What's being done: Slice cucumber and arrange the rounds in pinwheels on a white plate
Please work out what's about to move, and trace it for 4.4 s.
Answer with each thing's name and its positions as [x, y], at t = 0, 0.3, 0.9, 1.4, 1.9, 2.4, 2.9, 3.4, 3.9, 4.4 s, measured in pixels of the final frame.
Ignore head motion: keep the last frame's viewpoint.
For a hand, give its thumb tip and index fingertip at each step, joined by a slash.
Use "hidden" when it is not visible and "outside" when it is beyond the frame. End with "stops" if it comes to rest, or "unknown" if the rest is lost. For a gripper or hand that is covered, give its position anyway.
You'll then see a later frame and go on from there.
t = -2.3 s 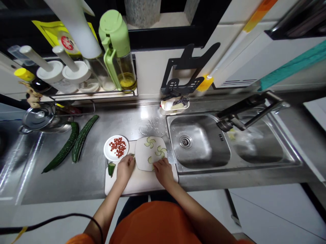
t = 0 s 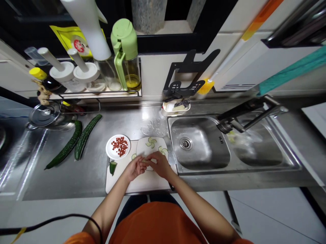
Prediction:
thin cucumber slice: [143, 160] [147, 161] [152, 161] [153, 164] stops
left hand: [142, 155]/[146, 160] [145, 160]/[146, 156] [148, 163]/[148, 163] [149, 164]/[151, 165] [149, 164]/[151, 165] [149, 164]/[151, 165] [149, 164]/[151, 165] [148, 164]/[150, 165] [134, 160]/[132, 154] [134, 159]/[134, 156]
right hand: [146, 160]/[145, 161] [150, 160]/[148, 160] [158, 159]/[155, 160] [156, 159]/[155, 161] [156, 159]/[155, 161] [156, 159]/[155, 161] [156, 160]/[155, 161] [157, 160]/[156, 162] [157, 162]/[155, 163] [156, 163]/[155, 164]

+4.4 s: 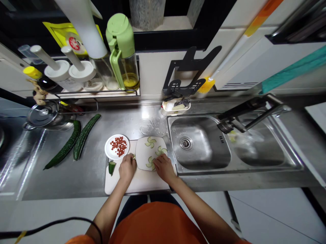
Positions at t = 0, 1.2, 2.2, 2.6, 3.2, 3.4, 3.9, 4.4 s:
thin cucumber slice: [133, 157] [144, 161] [144, 167] [144, 162] [140, 153] stops
left hand: [133, 160]/[133, 156] [144, 162]/[144, 162] [145, 164]/[145, 166] [141, 162]/[142, 158] [136, 154]/[136, 153] [136, 153]/[137, 153] stops
right hand: [155, 163]/[154, 164] [147, 162]/[146, 163] [146, 170]/[143, 171] [147, 165]/[146, 166] [146, 151]/[145, 153] [145, 150]/[144, 151] [146, 151]/[144, 151] [147, 153]/[144, 152]

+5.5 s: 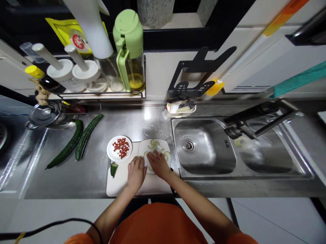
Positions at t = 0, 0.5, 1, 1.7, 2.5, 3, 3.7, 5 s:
thin cucumber slice: [136, 160] [136, 160] [136, 159] [136, 162] [141, 165] [143, 159] [144, 156] [144, 155]
left hand: [145, 166]/[144, 157] [136, 163]/[136, 157] [135, 162]/[133, 158] [135, 164]/[135, 163] [140, 162]/[141, 163] [141, 157]/[141, 156] [142, 152]/[144, 152] [143, 152]/[144, 151]
right hand: [151, 162]/[147, 155] [150, 162]/[147, 155] [150, 164]/[147, 158] [146, 163]/[143, 159] [143, 166]/[142, 167] [148, 163]/[146, 162] [148, 157]/[146, 158] [147, 158]/[147, 158]

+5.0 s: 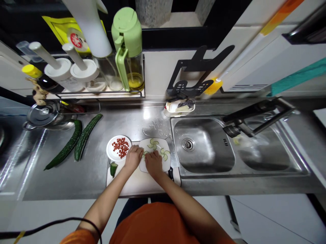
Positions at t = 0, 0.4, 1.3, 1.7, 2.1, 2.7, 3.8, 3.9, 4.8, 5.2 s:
small red berry: hidden hidden hidden hidden hidden [119, 155] [144, 152] stops
left hand: [142, 151]/[144, 151] [120, 154]/[121, 153] [116, 154]/[117, 156] [116, 155]/[118, 154] [119, 157]/[119, 156] [120, 155]/[121, 156] [144, 154]/[143, 156] stops
right hand: [146, 157]/[146, 157] [148, 161]/[147, 161] [149, 164]/[148, 164] [150, 164]/[149, 164] [150, 164]/[148, 164] [150, 164]/[148, 163] [148, 159]/[145, 156] stops

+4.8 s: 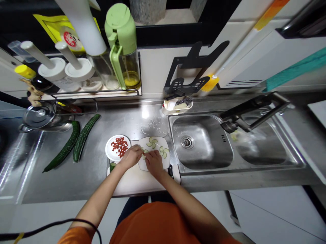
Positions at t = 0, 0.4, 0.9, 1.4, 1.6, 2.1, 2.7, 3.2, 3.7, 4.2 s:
small red berry: hidden hidden hidden hidden hidden [118, 154] [134, 146] [153, 143] stops
left hand: [141, 154]/[144, 155] [142, 154]/[144, 155] [142, 154]/[145, 155] [117, 157]/[118, 156] [117, 157]/[118, 157] [118, 156]/[118, 157] [133, 148]/[134, 148] [152, 144]/[152, 145] stops
right hand: [147, 158]/[144, 155] [147, 158]/[144, 155] [147, 157]/[144, 154] [149, 160]/[146, 158] [148, 162]/[145, 161] [149, 162]/[146, 162] [154, 159]/[151, 158] [157, 152]/[154, 149] [156, 148]/[153, 143] [156, 148]/[153, 143]

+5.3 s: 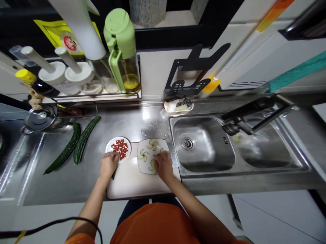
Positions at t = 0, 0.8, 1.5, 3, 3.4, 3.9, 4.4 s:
small red berry: [118, 154] [117, 154] [160, 154] [165, 153] stops
left hand: [118, 155]/[118, 155] [116, 154]/[117, 154] [158, 155]/[159, 155] [163, 154]/[163, 154] [159, 151]/[161, 151] [126, 154]/[128, 152] [118, 158]/[119, 159]
right hand: [157, 160]/[153, 156] [155, 160]/[152, 157] [169, 159]/[166, 155] [169, 159]/[165, 155] [170, 159]/[166, 155] [166, 159]/[163, 157] [155, 165]/[151, 164]

